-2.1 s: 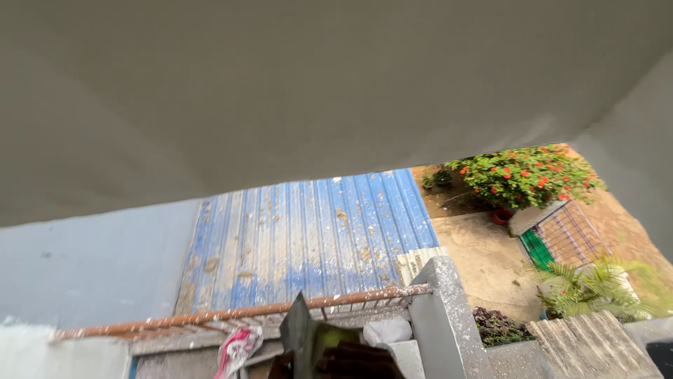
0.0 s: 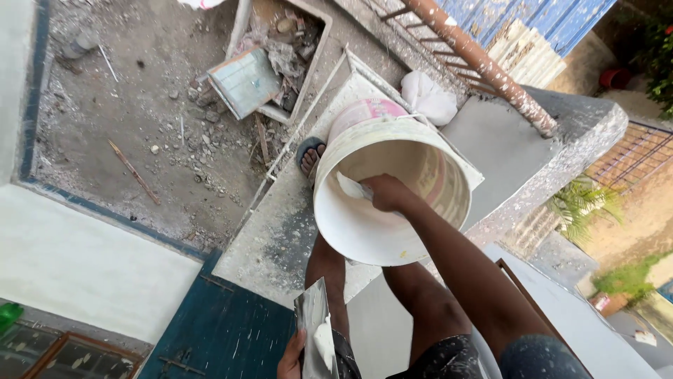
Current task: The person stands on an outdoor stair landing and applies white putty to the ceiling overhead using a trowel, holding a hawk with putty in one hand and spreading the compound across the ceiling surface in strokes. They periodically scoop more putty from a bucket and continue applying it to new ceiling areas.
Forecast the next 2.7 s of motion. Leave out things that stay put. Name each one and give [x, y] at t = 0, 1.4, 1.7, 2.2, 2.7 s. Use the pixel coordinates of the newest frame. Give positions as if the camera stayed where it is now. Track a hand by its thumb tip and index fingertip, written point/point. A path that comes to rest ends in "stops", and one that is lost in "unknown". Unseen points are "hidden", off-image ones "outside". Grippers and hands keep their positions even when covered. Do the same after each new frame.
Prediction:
large dark steel putty blade (hawk) loaded with putty: [317, 332] outside outside outside outside
small steel putty scraper: [353, 187] outside outside outside outside
white plastic putty bucket: [391, 192] [391, 192] [391, 192] [421, 224] [394, 213]
right hand: [378, 196]/[358, 185] outside outside [431, 310]/[432, 322] [399, 290]/[398, 285]

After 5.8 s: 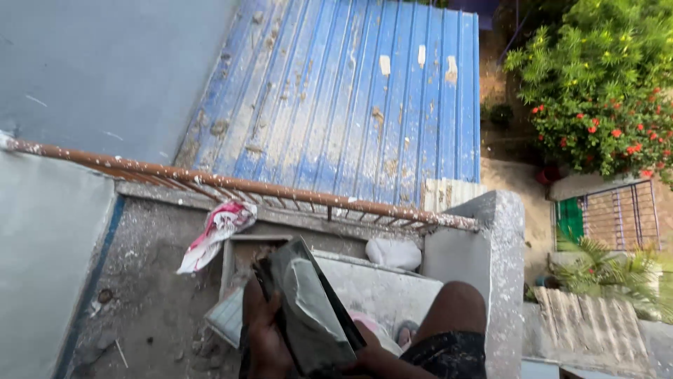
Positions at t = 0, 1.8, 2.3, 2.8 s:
large dark steel putty blade (hawk) loaded with putty: [307, 307] hidden hidden [322, 292]

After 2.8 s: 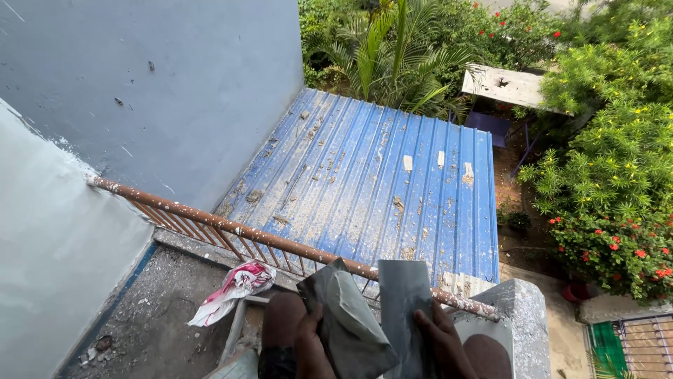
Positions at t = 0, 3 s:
large dark steel putty blade (hawk) loaded with putty: [347, 319] [368, 236]
small steel putty scraper: [406, 314] outside
left hand: [317, 308]/[329, 300] [342, 217]/[356, 219]
right hand: [417, 318]/[412, 305] [356, 17]/outside

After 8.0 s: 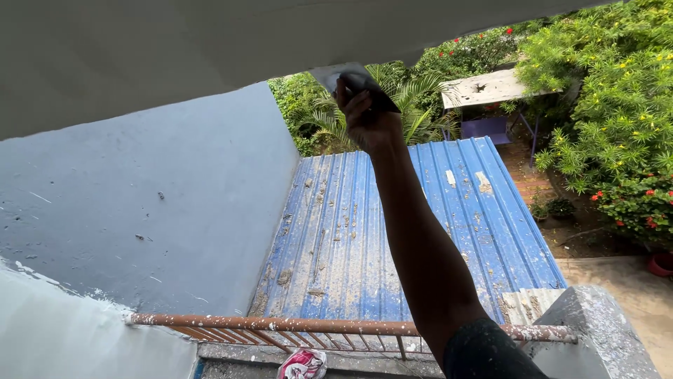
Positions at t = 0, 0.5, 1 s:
small steel putty scraper: [352, 86] [414, 88] [439, 330]
right hand: [368, 84]/[338, 83] [424, 97]/[409, 86] [467, 350]/[461, 330]

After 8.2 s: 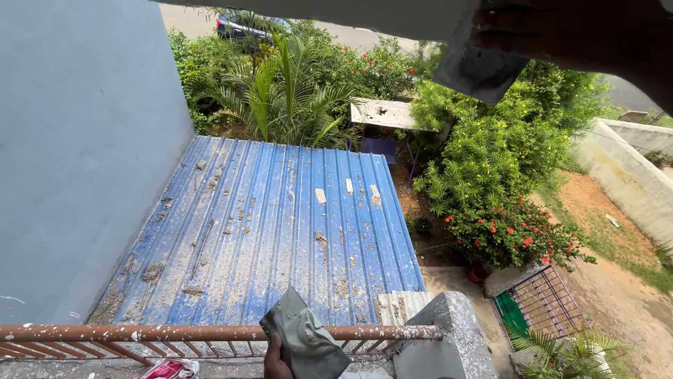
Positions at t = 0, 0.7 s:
large dark steel putty blade (hawk) loaded with putty: [305, 337] [321, 369]
small steel putty scraper: [484, 55] [434, 343]
left hand: [273, 346]/[283, 331] outside/[288, 359]
right hand: outside [451, 337]/[443, 327]

